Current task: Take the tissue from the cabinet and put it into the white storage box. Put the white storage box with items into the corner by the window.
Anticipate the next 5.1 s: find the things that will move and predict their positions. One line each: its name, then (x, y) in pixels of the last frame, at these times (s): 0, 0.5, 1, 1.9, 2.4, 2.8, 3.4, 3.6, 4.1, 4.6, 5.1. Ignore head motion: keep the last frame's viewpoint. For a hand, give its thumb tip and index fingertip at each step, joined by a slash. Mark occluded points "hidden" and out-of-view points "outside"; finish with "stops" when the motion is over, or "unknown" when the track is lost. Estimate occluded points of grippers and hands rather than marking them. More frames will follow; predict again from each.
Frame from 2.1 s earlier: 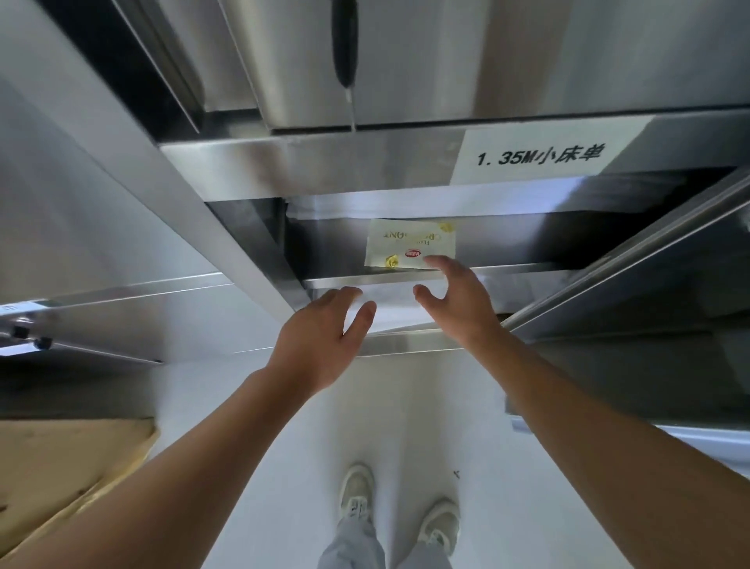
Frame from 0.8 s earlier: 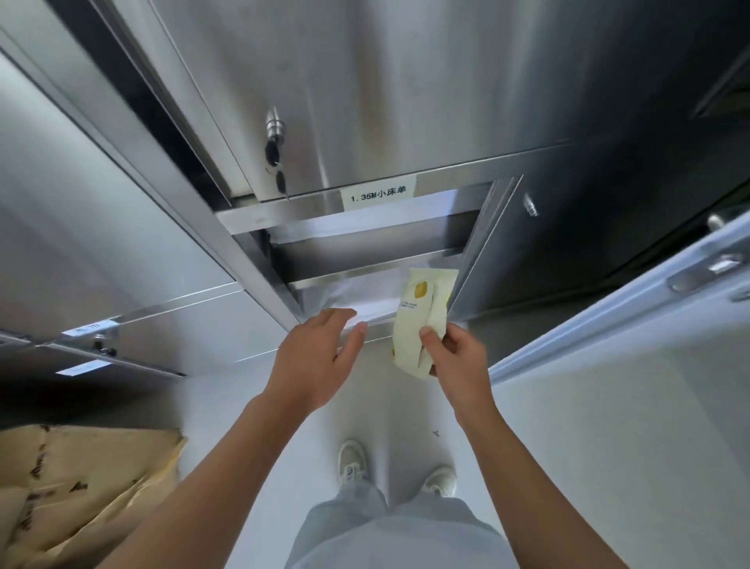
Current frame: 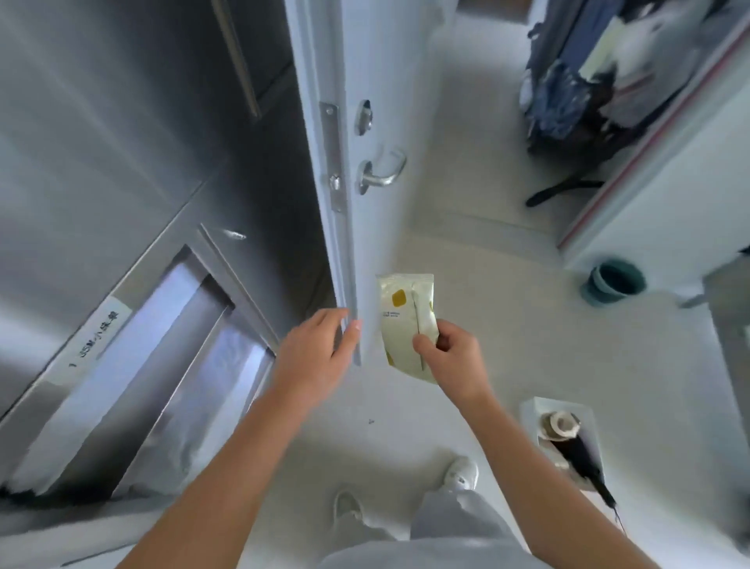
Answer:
pale yellow tissue pack: (409, 325) (724, 411) outside (621, 414) (594, 428) (583, 429) (632, 424) (632, 424) (632, 424) hidden hidden
left hand: (356, 321)/(349, 313) (648, 379)/(607, 361) (736, 383)/(694, 374) (596, 389)/(578, 390) (587, 402)/(574, 402) (585, 400)/(572, 400) outside outside outside outside (617, 382)/(502, 348)
right hand: (421, 345)/(431, 355) (704, 429)/(695, 438) outside (614, 425)/(611, 425) (592, 439)/(588, 441) (583, 441)/(581, 441) outside outside outside outside (617, 317)/(579, 263)

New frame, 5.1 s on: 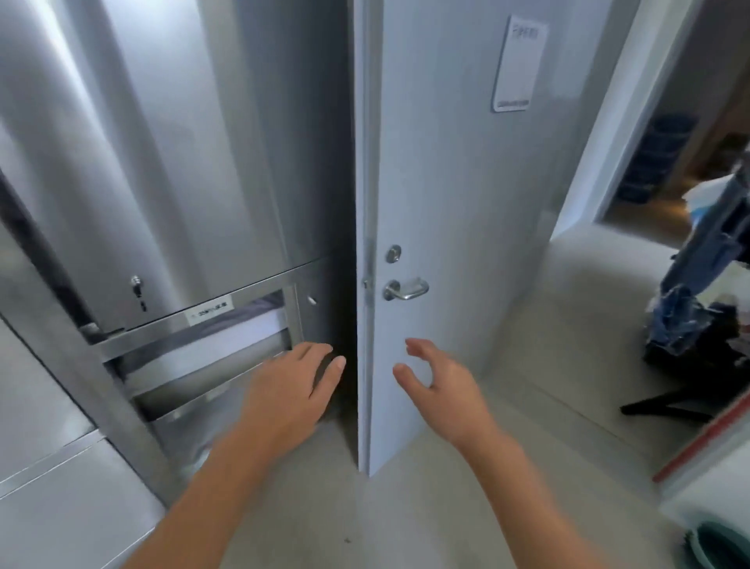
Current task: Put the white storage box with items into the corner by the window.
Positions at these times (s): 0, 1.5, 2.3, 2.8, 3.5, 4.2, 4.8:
stainless steel sliding cabinet door: (328, 323) (336, 297) (317, 303) (287, 313) (241, 330) (195, 348) (173, 361)
left hand: (340, 357)/(333, 352) (236, 301)/(231, 313) (195, 322)/(191, 336) (136, 350)/(132, 361) (70, 377)/(67, 389) (28, 400)/(31, 414) outside
right hand: (398, 362)/(406, 337) (271, 296)/(277, 292) (253, 313)/(256, 306) (214, 331)/(219, 322) (151, 359)/(161, 344) (105, 383)/(113, 364) outside

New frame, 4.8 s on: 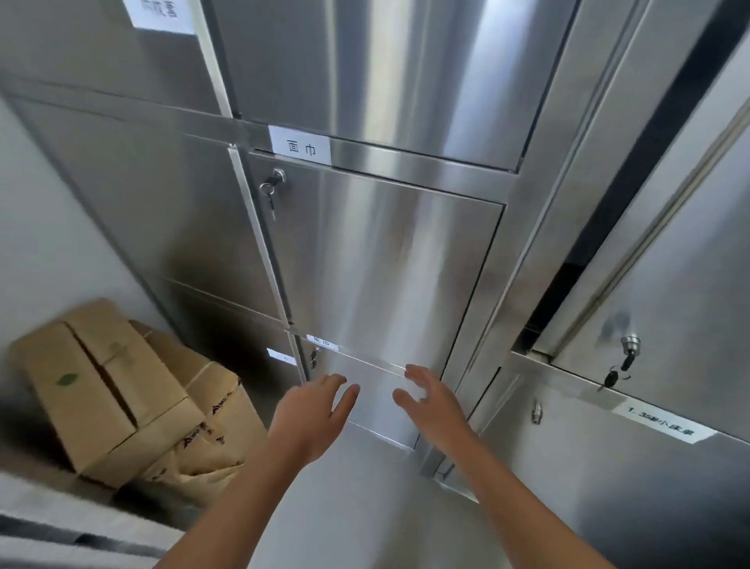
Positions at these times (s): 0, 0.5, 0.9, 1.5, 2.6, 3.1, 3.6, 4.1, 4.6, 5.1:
left hand: (358, 385)/(350, 380) (87, 508)/(86, 500) outside outside unknown
right hand: (393, 391)/(403, 367) (185, 460)/(185, 414) outside/(136, 563) outside unknown

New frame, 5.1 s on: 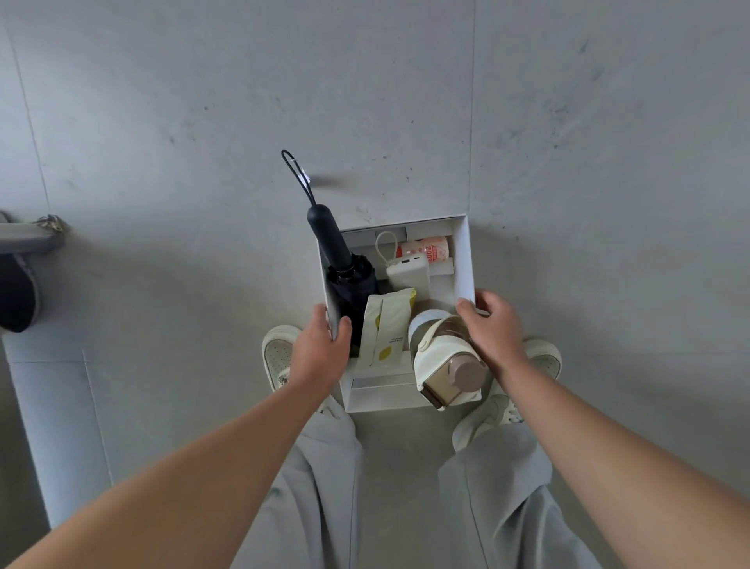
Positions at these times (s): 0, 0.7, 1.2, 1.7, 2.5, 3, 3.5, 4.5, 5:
pale yellow tissue pack: (386, 328) (385, 332) (350, 367) (162, 407) hidden hidden hidden outside outside
white storage box with items: (400, 312) (400, 313) (379, 338) (260, 339) hidden hidden hidden outside outside
left hand: (345, 317)/(331, 310) (327, 311)/(319, 296) (258, 332)/(250, 310) outside unknown
right hand: (459, 299)/(459, 297) (467, 299)/(462, 308) (485, 325)/(494, 367) (541, 329)/(649, 538) unknown

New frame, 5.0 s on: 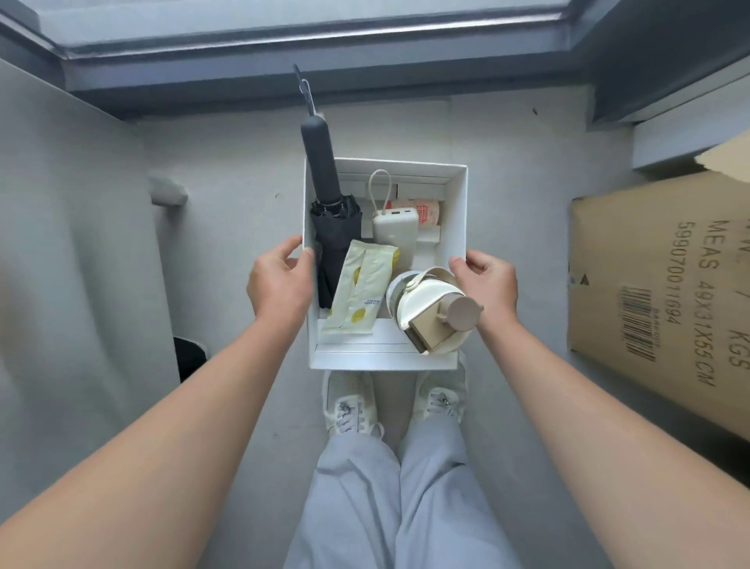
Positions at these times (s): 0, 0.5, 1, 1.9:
pale yellow tissue pack: (361, 286) (363, 295) (362, 294) (360, 262)
white storage box with items: (386, 264) (381, 270) (381, 269) (375, 234)
left hand: (306, 247)/(297, 234) (312, 269)/(306, 261) (312, 284)/(309, 277) (306, 253)/(309, 254)
right hand: (455, 258)/(452, 272) (441, 256)/(439, 257) (450, 270)/(448, 295) (449, 241)/(462, 261)

